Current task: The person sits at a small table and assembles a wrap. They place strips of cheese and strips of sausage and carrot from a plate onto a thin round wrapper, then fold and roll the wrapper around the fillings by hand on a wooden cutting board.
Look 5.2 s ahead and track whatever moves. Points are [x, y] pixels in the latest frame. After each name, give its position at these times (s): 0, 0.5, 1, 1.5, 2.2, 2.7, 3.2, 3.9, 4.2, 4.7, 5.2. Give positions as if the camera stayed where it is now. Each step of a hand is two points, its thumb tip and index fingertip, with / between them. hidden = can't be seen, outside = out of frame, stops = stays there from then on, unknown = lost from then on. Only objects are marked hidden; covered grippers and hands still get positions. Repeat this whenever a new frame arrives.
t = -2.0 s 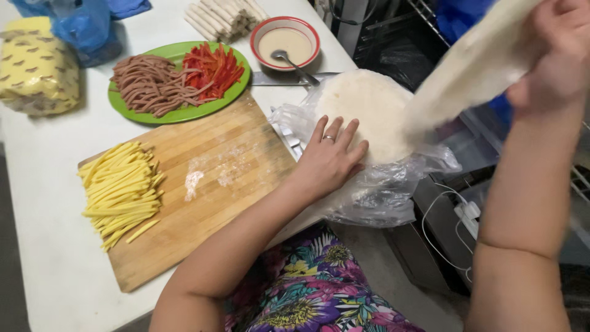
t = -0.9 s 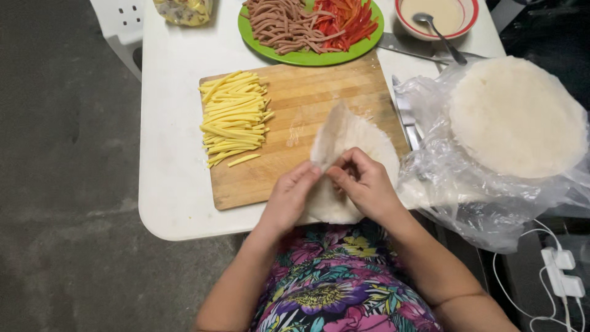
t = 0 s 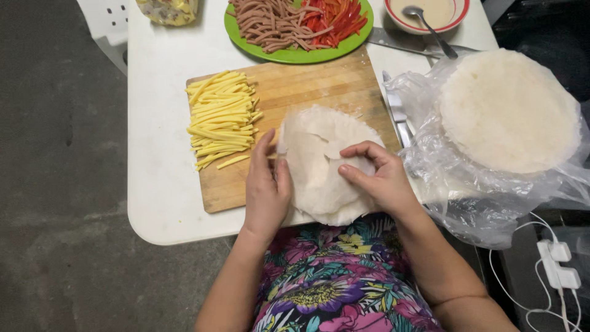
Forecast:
thin torn round wrapper: [324, 164] [320, 151] [328, 160] [329, 163] [333, 170] [330, 165] [327, 155] [313, 129] [236, 126] [316, 189] [350, 145]
small bunch of round wrappers: [330, 166] [324, 164] [326, 167] [324, 167] [326, 171] [324, 168] [339, 179] [377, 161] [530, 141] [502, 114] [502, 114]
left hand: [282, 160]/[270, 133] [324, 210]/[343, 198] [351, 176]/[355, 166] [346, 192]/[370, 149] [350, 157]/[361, 143] [354, 166]/[347, 135] [303, 123]/[299, 121] [272, 93]/[277, 91] [230, 91]/[240, 89] [353, 157]/[356, 148] [321, 159]/[316, 141]
right hand: [344, 170]/[345, 155] [353, 162]/[351, 137] [357, 236]/[356, 242] [364, 217]/[359, 223] [362, 194]/[383, 189] [365, 171]/[378, 171] [379, 167]/[389, 150] [411, 145]/[415, 133] [555, 127]/[561, 109] [503, 128]/[524, 62] [382, 135]/[379, 126]

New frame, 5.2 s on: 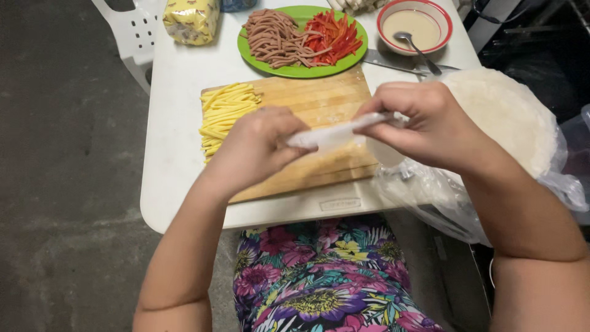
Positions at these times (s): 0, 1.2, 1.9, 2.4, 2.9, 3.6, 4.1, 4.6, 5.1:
thin torn round wrapper: [336, 136] [321, 133] [316, 129] stops
left hand: [312, 149]/[308, 133] [287, 111]/[290, 105] [312, 118]/[314, 110] [310, 127]/[317, 118] [319, 137]/[321, 117] [319, 134]/[323, 116] [323, 137]/[327, 122] [315, 136]/[321, 126] [314, 135]/[321, 125]
right hand: [364, 128]/[362, 120] [341, 96]/[341, 87] [342, 132]/[327, 127] [353, 132]/[355, 117] [351, 131]/[356, 126] [348, 125]/[348, 135] [331, 141]/[355, 137] [335, 142]/[353, 141] [343, 134]/[352, 137]

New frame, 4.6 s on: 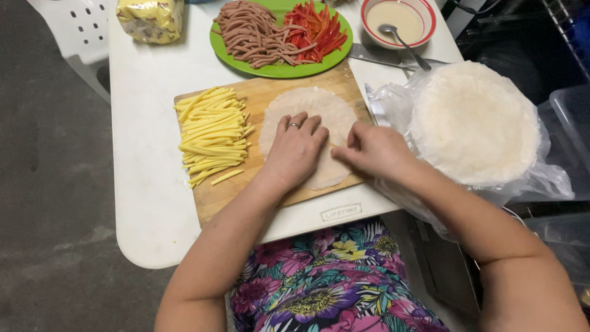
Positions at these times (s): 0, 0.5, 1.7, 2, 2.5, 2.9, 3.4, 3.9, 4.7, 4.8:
left hand: [316, 145]/[321, 133] [315, 144]/[321, 132] [319, 144]/[323, 132] [328, 151]/[331, 144] [324, 155]/[324, 134] [339, 174]/[332, 129] [292, 123]/[285, 97] [315, 179]/[312, 169] [277, 125]/[282, 110] [264, 107]/[266, 96]
right hand: [338, 150]/[355, 146] [345, 141]/[353, 143] [361, 150]/[361, 147] [353, 158]/[357, 152] [359, 157]/[365, 155] [352, 142]/[356, 136] [322, 92]/[326, 83] [311, 91]/[317, 86] [316, 89]/[318, 78] [320, 86]/[322, 76]

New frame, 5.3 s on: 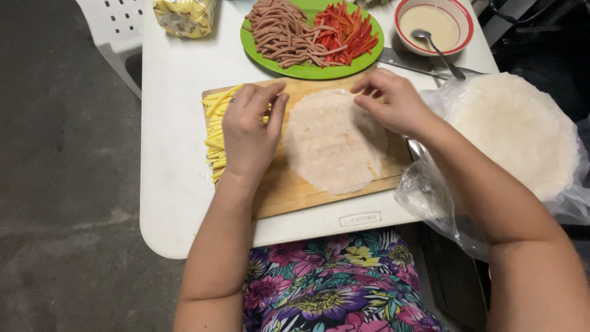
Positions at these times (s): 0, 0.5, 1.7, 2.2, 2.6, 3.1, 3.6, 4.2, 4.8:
thin torn round wrapper: [336, 141] [337, 145] [367, 137] [354, 145] [355, 143] [348, 143] [344, 136] [349, 138] [347, 142]
left hand: [284, 98]/[281, 86] [296, 106]/[294, 95] [340, 152]/[333, 143] [325, 124]/[316, 119] [332, 127]/[332, 105] [325, 178]/[321, 173] [362, 185]/[343, 168] [346, 182]/[346, 176] [304, 148]/[302, 128]
right hand: [357, 102]/[356, 92] [313, 110]/[317, 98] [424, 130]/[415, 124] [388, 125]/[378, 105] [385, 123]/[382, 105] [362, 187]/[365, 179] [376, 158]/[373, 158] [377, 184]/[377, 179] [377, 115]/[382, 104]

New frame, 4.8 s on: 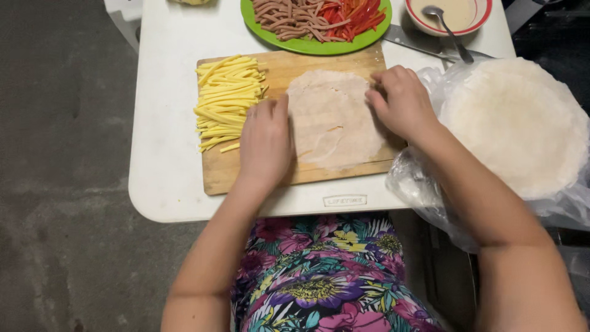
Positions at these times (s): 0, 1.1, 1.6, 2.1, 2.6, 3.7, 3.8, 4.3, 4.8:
long yellow cheese strip: hidden hidden hidden hidden [227, 76] [309, 145] [309, 144] [311, 142] [314, 142]
left hand: [284, 122]/[283, 100] [318, 151]/[311, 144] [307, 154]/[303, 150] [308, 165]/[301, 163] [305, 162]/[299, 161] [298, 150]/[296, 142] [300, 149]/[298, 144] [291, 147]/[289, 132] [231, 151]/[224, 148]
right hand: [366, 94]/[374, 82] [332, 144]/[336, 138] [327, 139]/[334, 134] [247, 89]/[243, 83] [230, 75]/[234, 70] [324, 150]/[320, 143] [326, 151]/[320, 142] [335, 144]/[333, 132] [339, 139]/[331, 125]

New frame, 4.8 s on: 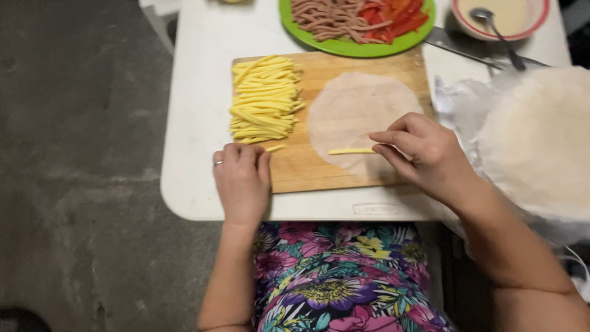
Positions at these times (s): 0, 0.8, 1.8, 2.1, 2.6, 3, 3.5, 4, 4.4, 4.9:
long yellow cheese strip: [354, 151] [392, 151] [393, 150] [396, 150] [390, 151] [385, 151] [378, 152] [373, 152] [369, 151] [380, 152]
yellow cheese strip: [274, 148] [371, 137] hidden hidden hidden hidden hidden hidden [262, 161] [262, 161]
left hand: [266, 155]/[260, 152] [375, 140]/[377, 134] [384, 153]/[379, 148] [393, 153]/[390, 150] [392, 155]/[386, 153] [390, 155]/[385, 154] [365, 136]/[370, 123] [260, 128]/[249, 119] [355, 158]/[352, 149] [370, 155]/[365, 151]
right hand: [380, 150]/[373, 136] [406, 156]/[408, 150] [404, 155]/[403, 148] [403, 155]/[404, 148] [402, 155]/[404, 150] [403, 153]/[404, 147] [409, 117]/[412, 105] [287, 132]/[283, 122] [390, 157]/[390, 150] [392, 156]/[395, 152]

